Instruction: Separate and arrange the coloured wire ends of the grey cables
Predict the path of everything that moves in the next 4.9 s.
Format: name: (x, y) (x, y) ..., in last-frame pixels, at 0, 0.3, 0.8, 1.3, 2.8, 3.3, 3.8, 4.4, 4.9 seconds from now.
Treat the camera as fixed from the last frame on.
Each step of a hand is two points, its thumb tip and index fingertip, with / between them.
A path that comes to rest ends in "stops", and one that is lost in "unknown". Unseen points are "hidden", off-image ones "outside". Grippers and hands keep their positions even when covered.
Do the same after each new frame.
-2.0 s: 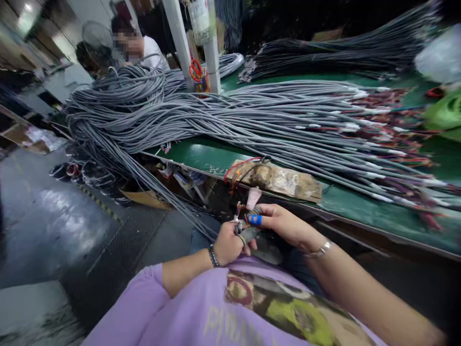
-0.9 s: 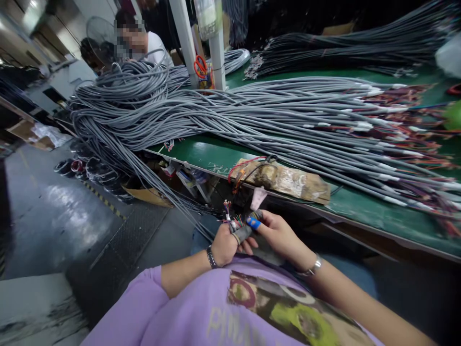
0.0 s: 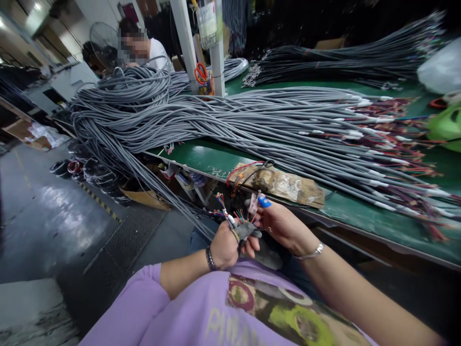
bunch of grey cables with coloured wire ends: (231, 220) (233, 219) (236, 219) (230, 221) (239, 230) (233, 221) (238, 218) (236, 221) (236, 225)
left hand: (254, 222)/(256, 236) (255, 220)/(257, 233) (258, 219)/(258, 235) (251, 221)/(254, 232) (262, 238)/(254, 251) (253, 221)/(254, 236) (259, 219)/(259, 233) (259, 222)/(258, 237) (258, 228)/(254, 245)
right hand: (258, 197)/(255, 209) (263, 195)/(255, 209) (262, 192)/(248, 202) (260, 196)/(252, 203) (248, 230)/(248, 233) (260, 193)/(252, 205) (260, 194)/(246, 201) (262, 195)/(248, 204) (249, 220)/(249, 225)

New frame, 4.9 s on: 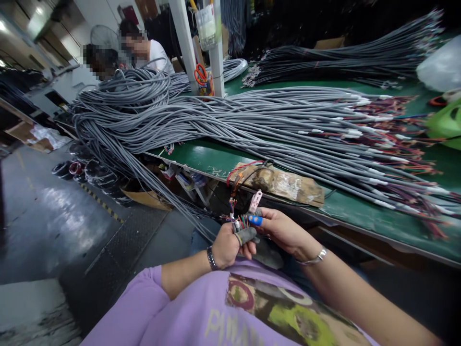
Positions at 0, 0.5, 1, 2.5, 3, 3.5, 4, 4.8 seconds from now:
bunch of grey cables with coloured wire ends: (236, 224) (230, 221) (235, 218) (225, 220) (223, 220) (229, 223) (231, 224) (227, 220)
left hand: (258, 227)/(254, 244) (248, 220)/(253, 233) (255, 214)/(258, 229) (244, 219)/(247, 234) (242, 218)/(245, 230) (249, 224)/(250, 237) (249, 224)/(248, 240) (244, 219)/(244, 232)
right hand: (249, 219)/(249, 224) (258, 197)/(251, 207) (263, 190)/(250, 200) (250, 218)/(254, 225) (261, 211)/(263, 221) (253, 214)/(260, 223) (246, 223)/(254, 230) (244, 219)/(251, 226)

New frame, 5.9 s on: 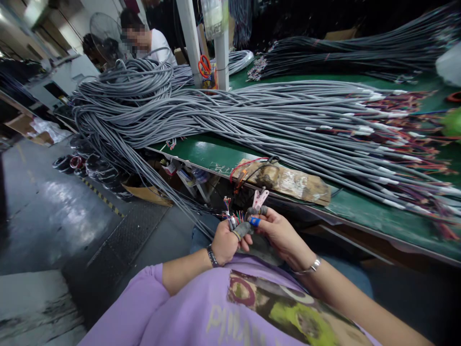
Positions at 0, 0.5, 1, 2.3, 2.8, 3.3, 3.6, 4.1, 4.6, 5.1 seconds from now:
bunch of grey cables with coloured wire ends: (232, 221) (228, 215) (238, 214) (236, 213) (228, 220) (226, 220) (232, 215) (237, 216) (228, 216) (250, 231)
left hand: (251, 221)/(249, 236) (249, 215)/(251, 228) (262, 213)/(261, 226) (256, 210)/(257, 223) (248, 217)/(249, 229) (249, 225)/(249, 222) (256, 219)/(255, 216) (262, 221)/(258, 217) (246, 215)/(253, 216) (265, 243)/(266, 241)
right hand: (247, 220)/(251, 213) (271, 193)/(259, 203) (266, 188)/(255, 200) (266, 190)/(255, 200) (258, 222)/(256, 223) (264, 202)/(260, 208) (261, 194)/(258, 206) (265, 188)/(252, 197) (273, 198)/(264, 207) (253, 237)/(255, 233)

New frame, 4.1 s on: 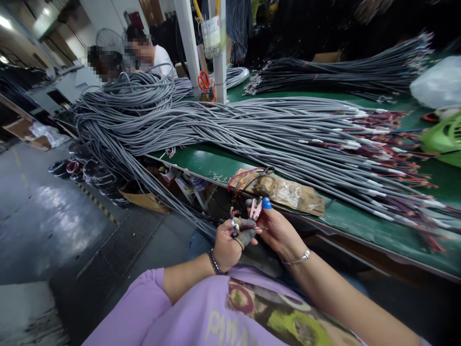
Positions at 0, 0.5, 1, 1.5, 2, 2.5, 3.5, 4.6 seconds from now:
bunch of grey cables with coloured wire ends: (235, 225) (226, 225) (247, 240) (243, 233) (243, 232) (229, 228) (239, 235) (236, 224)
left hand: (259, 231)/(255, 226) (244, 224)/(250, 226) (262, 253)/(264, 251) (252, 238)/(251, 249) (256, 238)/(251, 248) (244, 229)/(242, 236) (255, 241)/(249, 257) (254, 233)/(248, 239)
right hand: (262, 197)/(249, 206) (269, 208)/(261, 216) (250, 247)/(252, 243) (255, 230)/(260, 237) (253, 234)/(251, 236) (250, 237)/(255, 241) (250, 234)/(250, 227) (260, 205)/(253, 212)

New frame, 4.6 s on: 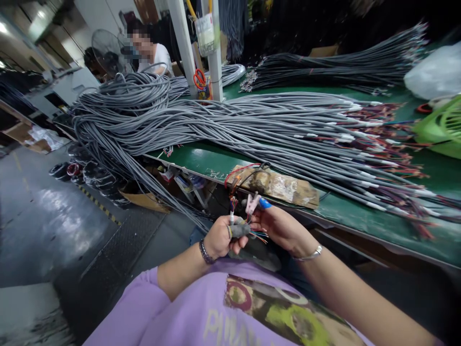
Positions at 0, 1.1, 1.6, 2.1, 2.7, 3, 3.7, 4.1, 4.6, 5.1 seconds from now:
bunch of grey cables with coloured wire ends: (233, 219) (235, 217) (235, 224) (234, 220) (235, 220) (235, 220) (239, 219) (239, 220) (240, 220) (222, 223)
left hand: (250, 227)/(245, 234) (253, 223)/(247, 230) (255, 230)/(246, 240) (252, 222)/(245, 237) (252, 224)/(246, 237) (252, 223)/(246, 238) (254, 223)/(245, 236) (255, 223)/(245, 235) (254, 223)/(242, 235) (239, 226)/(234, 237)

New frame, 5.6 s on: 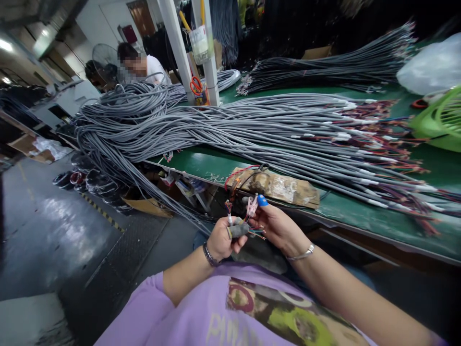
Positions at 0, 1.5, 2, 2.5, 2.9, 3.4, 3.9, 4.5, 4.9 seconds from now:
bunch of grey cables with coloured wire ends: (231, 220) (234, 222) (236, 221) (236, 223) (241, 231) (234, 228) (236, 229) (229, 227) (230, 229)
left hand: (249, 225)/(244, 232) (254, 224)/(250, 233) (254, 223)/(250, 234) (254, 225)/(249, 235) (258, 237)/(252, 248) (253, 230)/(249, 238) (253, 230)/(252, 242) (246, 227)/(245, 235) (247, 228)/(248, 239)
right hand: (256, 196)/(251, 203) (258, 197)/(251, 208) (261, 196)/(251, 209) (262, 193)/(250, 205) (249, 229)/(250, 231) (257, 224)/(253, 228) (245, 226)/(248, 230) stops

